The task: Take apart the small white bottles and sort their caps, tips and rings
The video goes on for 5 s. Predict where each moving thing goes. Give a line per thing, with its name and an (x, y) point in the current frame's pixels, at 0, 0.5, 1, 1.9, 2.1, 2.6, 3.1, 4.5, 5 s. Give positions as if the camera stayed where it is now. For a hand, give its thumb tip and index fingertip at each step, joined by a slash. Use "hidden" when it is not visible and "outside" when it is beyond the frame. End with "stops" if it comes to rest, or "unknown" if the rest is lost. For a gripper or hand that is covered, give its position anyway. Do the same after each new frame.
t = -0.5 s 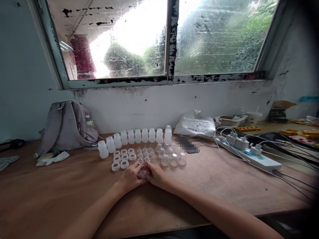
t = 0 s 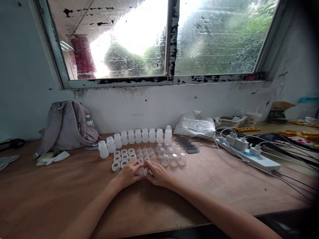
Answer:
white bottle body: (168, 137) (168, 137) (168, 137) (168, 137) (167, 138) (162, 133) (139, 168) (141, 176) (140, 173)
white screw ring: (142, 171) (133, 163) (133, 163) (132, 163) (133, 163) hidden hidden (134, 162) (134, 162)
clear silicone tip: (145, 171) (154, 158) stops
clear dome cap: (168, 129) (168, 129) (168, 129) (168, 129) (168, 129) (173, 129) (152, 161) (159, 172) (157, 169)
white screw ring: (168, 132) (168, 132) (168, 132) (168, 132) (168, 132) (170, 130) (147, 164) (151, 174) (150, 171)
left hand: (146, 177)/(146, 168) (135, 167)/(137, 156) (134, 165)/(136, 158) (134, 164)/(134, 162) (134, 164)/(135, 162) (139, 166)/(140, 156) (143, 175)/(141, 159) (142, 184)/(144, 171) (144, 183)/(146, 167)
right hand: (149, 174)/(145, 170) (153, 159)/(151, 156) (156, 159)/(155, 157) (159, 144)/(157, 141) (165, 132)/(167, 125) (170, 132)/(172, 125) (151, 166)/(149, 156) (171, 163)/(166, 162) (156, 176)/(151, 168)

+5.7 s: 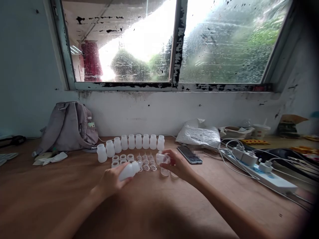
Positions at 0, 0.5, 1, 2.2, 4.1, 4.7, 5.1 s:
white bottle body: (127, 173) (133, 165) (135, 167) (149, 191) hidden hidden hidden
clear dome cap: (162, 159) (178, 144) (184, 158) hidden hidden hidden hidden
white screw ring: (136, 167) (135, 152) (138, 154) (160, 177) (153, 167) stops
clear silicone tip: (140, 164) (135, 147) (139, 149) (165, 172) (158, 162) (159, 162) (157, 165)
left hand: (129, 176)/(131, 162) (131, 157)/(138, 158) (135, 160)/(140, 159) (153, 180)/(160, 185) unknown
right hand: (162, 164)/(163, 155) (176, 148)/(178, 141) (187, 162)/(184, 155) (156, 170)/(160, 178) (161, 161)/(159, 161) (161, 160)/(161, 162) (158, 165)/(158, 166)

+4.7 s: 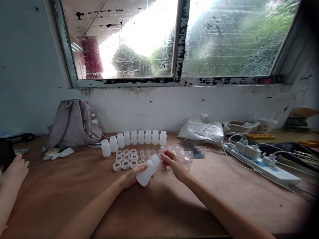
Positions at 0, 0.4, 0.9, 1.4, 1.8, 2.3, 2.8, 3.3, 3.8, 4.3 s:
white bottle body: hidden hidden (144, 159) (164, 140) (176, 139) (170, 139) stops
white screw ring: (156, 160) (156, 162) (151, 176) (151, 176) (151, 176) (148, 176) (147, 171) (150, 166) (151, 164) (148, 166)
clear silicone tip: (160, 156) (159, 158) (151, 174) (151, 174) (150, 174) (148, 174) (148, 168) (147, 166) stops
right hand: (162, 154)/(162, 156) (160, 159)/(160, 160) (156, 165)/(156, 158) (172, 146)/(172, 145) (179, 137)/(179, 137) (171, 137)/(171, 132) (150, 169)/(146, 163) (149, 170)/(149, 161) (150, 169)/(147, 159) (151, 168)/(147, 161)

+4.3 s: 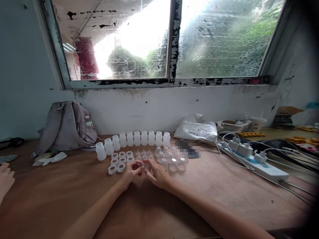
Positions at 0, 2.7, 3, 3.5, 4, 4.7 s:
white screw ring: (143, 169) (108, 158) (108, 156) (104, 162) stops
clear silicone tip: (142, 167) (138, 149) (138, 149) hidden hidden hidden
left hand: (144, 166)/(144, 165) (108, 162)/(108, 158) (112, 160)/(114, 157) (131, 161)/(129, 161) (131, 161)/(132, 161) (136, 172)/(137, 166)
right hand: (147, 171)/(143, 163) (145, 172)/(145, 172) (147, 170)/(145, 170) (140, 164)/(140, 162) (138, 171)/(137, 169) (143, 168)/(138, 165)

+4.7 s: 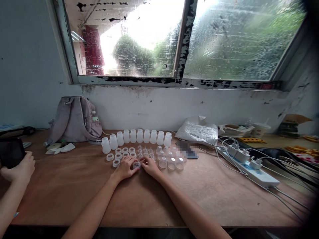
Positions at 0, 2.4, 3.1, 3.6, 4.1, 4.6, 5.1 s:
white screw ring: (136, 166) (141, 160) (140, 157) (140, 156) (139, 157) (147, 152) (147, 150)
clear silicone tip: (141, 161) (144, 158) (143, 157) (143, 157) (143, 157) (151, 152) (151, 150)
white bottle body: (106, 145) (106, 145) (106, 145) (106, 145) (105, 141) (135, 154) (134, 153)
right hand: (144, 164)/(140, 161) (146, 160)/(144, 156) (145, 155)/(144, 156) (146, 155)/(145, 156) (145, 155)/(145, 157) (154, 149)/(153, 149) (154, 148)/(153, 148)

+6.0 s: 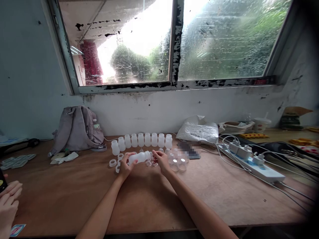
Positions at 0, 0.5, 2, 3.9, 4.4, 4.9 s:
clear dome cap: hidden hidden hidden (163, 158) (161, 152) (160, 149)
left hand: (136, 160)/(136, 154) (134, 154)/(137, 155) (145, 166)/(143, 160) unknown
right hand: (154, 150)/(153, 154) (153, 150)/(154, 155) (149, 155)/(148, 151) (165, 160)/(166, 157) (161, 150)/(164, 149) (162, 145)/(162, 145)

